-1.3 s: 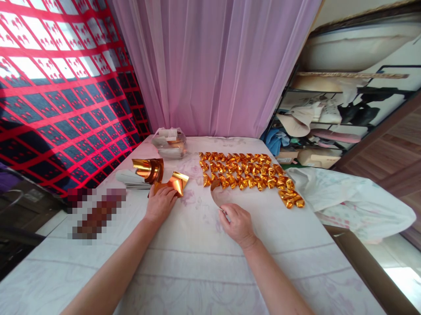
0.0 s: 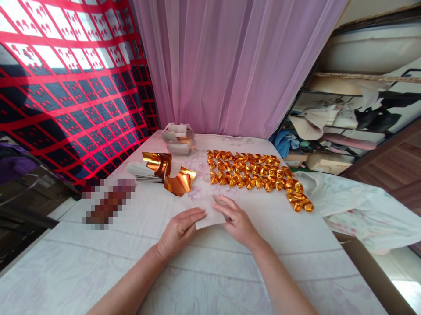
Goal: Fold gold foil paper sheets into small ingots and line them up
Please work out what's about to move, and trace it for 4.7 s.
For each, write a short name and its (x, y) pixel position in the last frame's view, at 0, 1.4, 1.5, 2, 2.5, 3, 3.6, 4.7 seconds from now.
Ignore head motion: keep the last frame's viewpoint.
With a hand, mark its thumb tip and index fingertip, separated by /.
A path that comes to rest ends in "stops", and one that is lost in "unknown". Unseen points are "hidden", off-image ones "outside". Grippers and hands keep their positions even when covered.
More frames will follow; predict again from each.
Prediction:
gold foil sheet with white backing: (208, 213) (206, 223) stops
left hand: (192, 220)/(206, 214) (214, 258)/(215, 229) stops
right hand: (227, 218)/(211, 207) (220, 226)/(216, 219) (220, 226)/(216, 215) (220, 224)/(217, 220) (219, 222)/(216, 221) (218, 222)/(215, 222) (218, 222)/(216, 222) (217, 222)/(214, 216)

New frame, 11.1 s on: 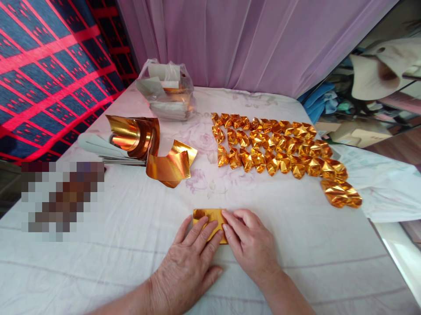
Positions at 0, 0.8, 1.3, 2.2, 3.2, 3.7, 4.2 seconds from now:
left hand: (224, 268)/(224, 232) (201, 223)/(202, 209) (198, 219)/(198, 212) (200, 217)/(205, 211) stops
right hand: (229, 223)/(223, 211) (229, 222)/(223, 212) (229, 222)/(223, 212) (229, 223)/(222, 213) (229, 217)/(223, 211) (228, 215)/(225, 213) (227, 218)/(227, 220)

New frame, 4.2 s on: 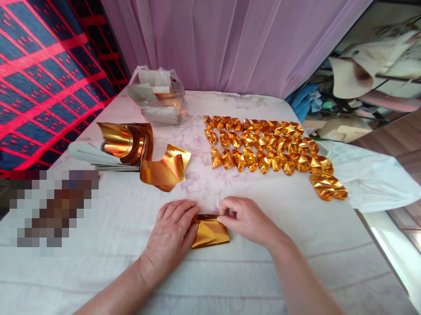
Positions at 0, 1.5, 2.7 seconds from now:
left hand: (195, 222)/(200, 210) (191, 216)/(192, 218) (203, 240)/(207, 221)
right hand: (223, 218)/(223, 221) (222, 213)/(221, 217) (220, 209)/(221, 216)

